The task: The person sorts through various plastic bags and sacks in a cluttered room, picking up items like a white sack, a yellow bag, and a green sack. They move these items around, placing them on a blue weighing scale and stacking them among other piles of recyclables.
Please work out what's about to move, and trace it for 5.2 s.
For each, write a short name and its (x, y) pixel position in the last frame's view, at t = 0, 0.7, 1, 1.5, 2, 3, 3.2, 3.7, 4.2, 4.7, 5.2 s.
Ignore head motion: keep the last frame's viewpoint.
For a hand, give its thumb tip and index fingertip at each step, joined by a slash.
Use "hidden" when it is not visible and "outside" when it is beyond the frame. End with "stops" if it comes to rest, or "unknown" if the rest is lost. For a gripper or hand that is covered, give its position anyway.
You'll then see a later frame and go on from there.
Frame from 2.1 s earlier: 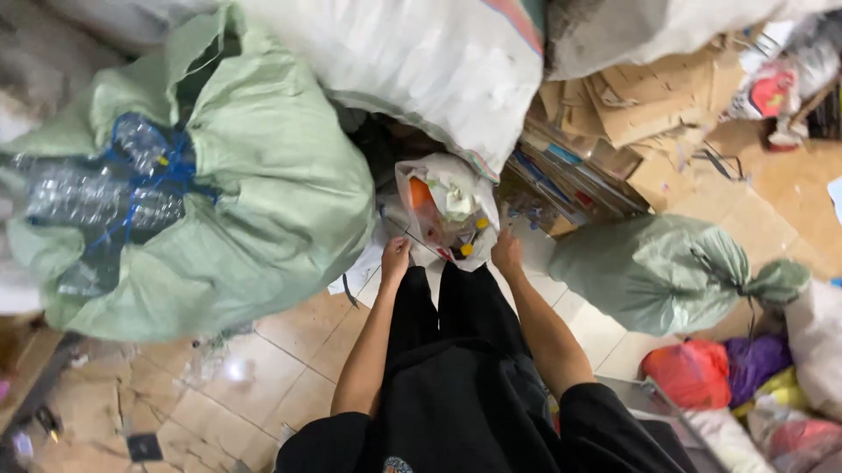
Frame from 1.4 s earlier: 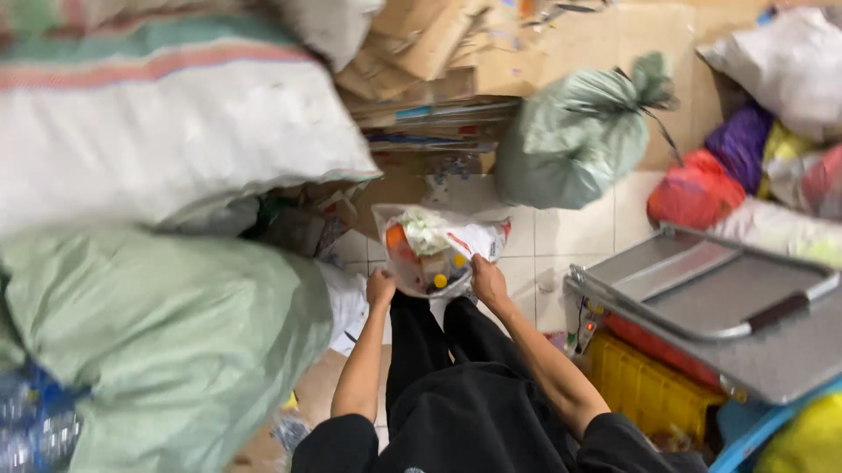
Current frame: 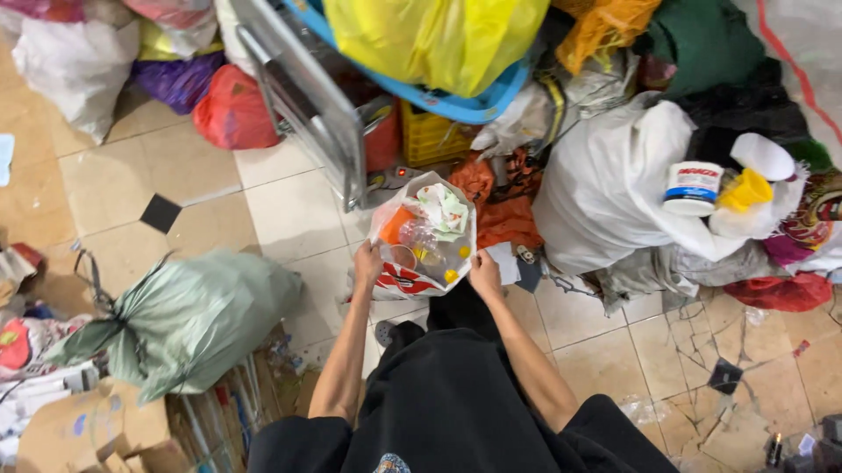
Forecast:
white plastic bag with red print, filled with bottles: (424, 239) (414, 169) (413, 166) (423, 161) (423, 161) hidden hidden hidden hidden hidden hidden
small tied green sack: (195, 322) (195, 322) (195, 322) (195, 322) (195, 322) (183, 315) (189, 311) (213, 316) (253, 353) (304, 439) outside
left hand: (374, 247)/(377, 242) (391, 193)/(385, 184) (391, 201)/(375, 196) (409, 219)/(388, 214) (321, 321)/(304, 319) (175, 349)/(170, 360) (178, 341)/(169, 358) (232, 369)/(237, 367) (280, 411)/(280, 397) outside outside
right hand: (471, 256)/(474, 258) (451, 185)/(453, 187) (446, 178)/(449, 180) (446, 204)/(462, 195) (400, 248)/(400, 248) (110, 325)/(57, 312) (113, 309)/(91, 319) (129, 312)/(125, 319) (169, 359)/(168, 364) (227, 441)/(218, 456) outside

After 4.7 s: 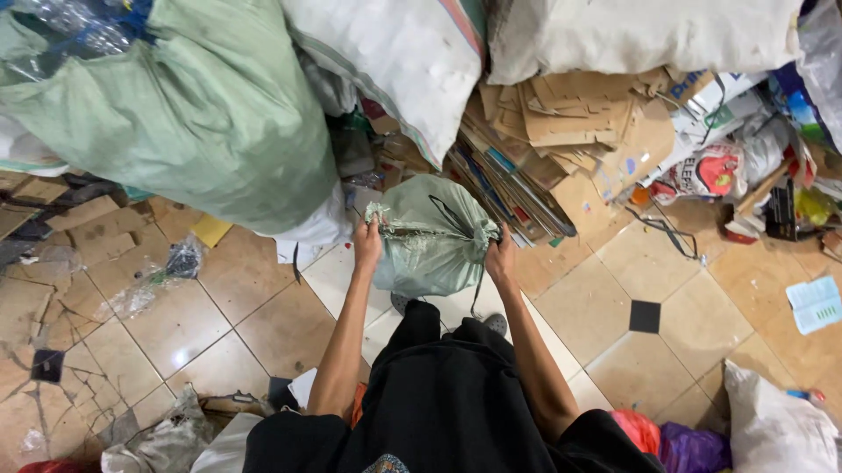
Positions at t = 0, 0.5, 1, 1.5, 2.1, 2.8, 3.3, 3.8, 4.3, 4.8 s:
small tied green sack: (429, 236) (414, 196) (388, 186) (377, 178) (381, 176) (382, 180) (382, 181) (375, 174) stops
left hand: (375, 215)/(383, 219) (373, 171)/(371, 169) (329, 138)/(331, 141) (317, 125)/(314, 121) (357, 179)/(340, 143) (353, 171)/(352, 130) (350, 172)/(351, 131) (358, 173)/(359, 146) (408, 169)/(412, 166) (495, 224)/(504, 211)
right hand: (493, 238)/(495, 221) (469, 177)/(474, 162) (443, 159)/(441, 143) (415, 149)/(423, 134) (357, 185)/(370, 146) (365, 162)/(372, 135) (364, 160)/(375, 131) (378, 173)/(378, 144) (443, 176)/(448, 171) (526, 238)/(535, 235)

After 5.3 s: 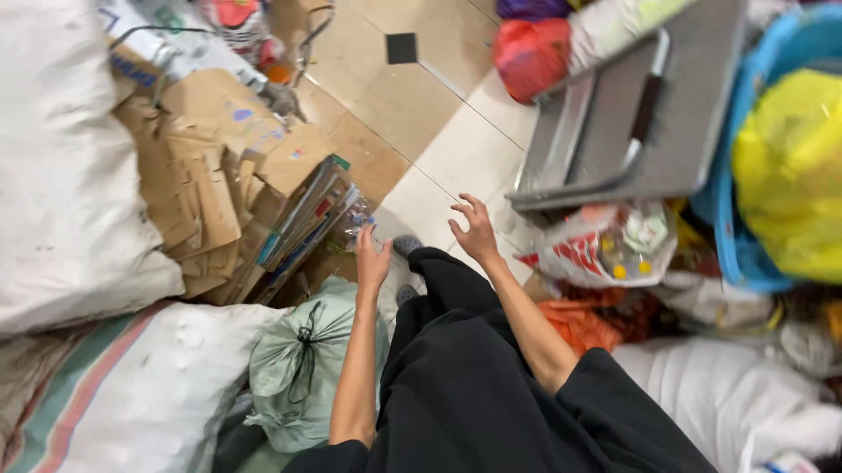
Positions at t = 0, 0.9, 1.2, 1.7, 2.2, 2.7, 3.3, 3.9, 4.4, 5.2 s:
small tied green sack: (309, 364) (320, 358) (322, 357) (332, 351) (337, 345) (331, 350) (327, 356) (330, 352) (321, 343) (321, 343)
left hand: (389, 240)/(372, 223) (355, 354)/(337, 344) (354, 371)/(324, 369) (340, 412)/(332, 430) (357, 399)/(360, 405) (325, 424)/(325, 430) (345, 364)/(315, 402) (334, 378)/(310, 406) (318, 374)/(291, 397) (375, 324)/(344, 311)
right hand: (448, 224)/(451, 209) (350, 344)/(314, 334) (338, 354)/(294, 344) (329, 357)/(310, 341) (330, 330)/(323, 326) (317, 348)/(311, 342) (323, 371)/(280, 382) (313, 358)/(275, 367) (313, 323)/(279, 326) (414, 293)/(405, 267)

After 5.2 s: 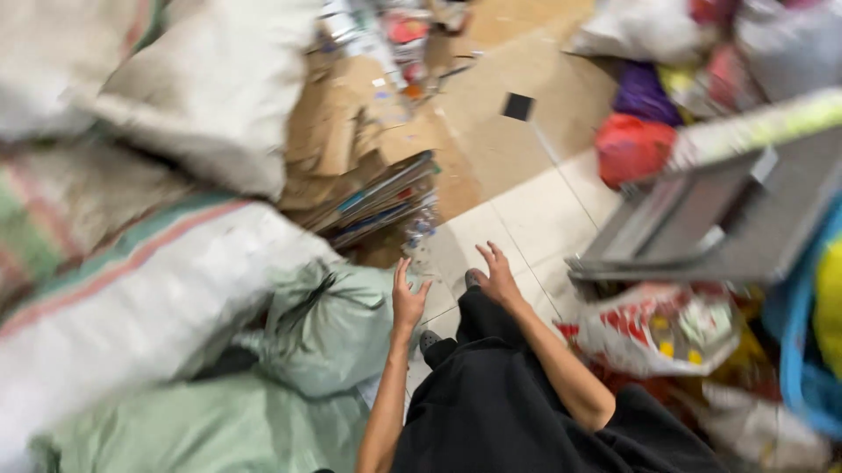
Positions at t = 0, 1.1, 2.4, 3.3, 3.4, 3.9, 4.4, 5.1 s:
large knotted yellow plastic bag: (829, 302) (829, 302) (829, 302) outside outside outside (832, 362) outside
left hand: (431, 280)/(410, 257) (667, 307)/(664, 275) (761, 310)/(778, 304) outside outside outside outside outside
right hand: (473, 273)/(476, 246) (707, 316)/(710, 319) (758, 381)/(769, 394) outside outside outside outside outside

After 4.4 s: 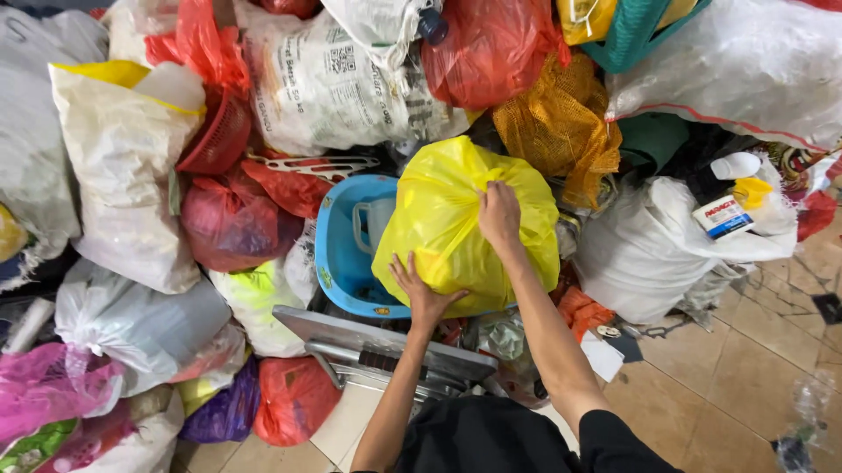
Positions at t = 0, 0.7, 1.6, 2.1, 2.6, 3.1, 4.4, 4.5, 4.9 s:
large knotted yellow plastic bag: (467, 226) (383, 184) (392, 196) (405, 196) (414, 198) (416, 196) (445, 178) (458, 183) (597, 208)
left hand: (468, 293)/(410, 250) (416, 274)/(340, 280) (418, 288)/(348, 276) (419, 292)/(346, 291) (414, 297)/(346, 303) (398, 288)/(339, 294) (462, 297)/(404, 291) (478, 304)/(419, 295) (582, 327)/(527, 301)
right hand: (480, 190)/(489, 186) (383, 186)/(385, 171) (404, 225)/(419, 188) (390, 208)/(398, 193) (387, 199)/(394, 189) (387, 197)/(392, 188) (474, 246)/(475, 230) (500, 258)/(504, 241) (644, 278)/(653, 269)

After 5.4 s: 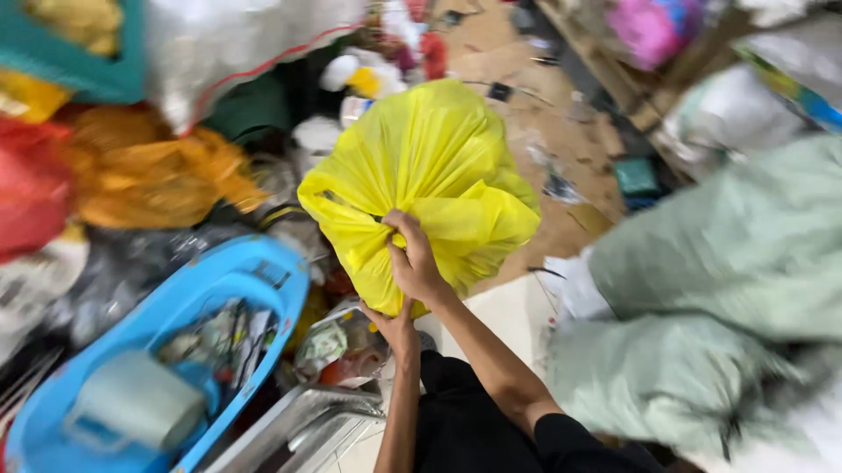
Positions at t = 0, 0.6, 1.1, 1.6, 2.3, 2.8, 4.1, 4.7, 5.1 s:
large knotted yellow plastic bag: (421, 194) (574, 241) (602, 174) (622, 134) (639, 10) outside outside outside outside
left hand: (410, 293)/(364, 290) (522, 316)/(479, 297) (565, 251)/(517, 240) (582, 196)/(535, 191) (590, 56)/(563, 53) outside outside outside outside
right hand: (392, 239)/(388, 222) (542, 259)/(548, 242) (601, 189)/(606, 173) (615, 131)/(617, 119) outside outside outside outside outside

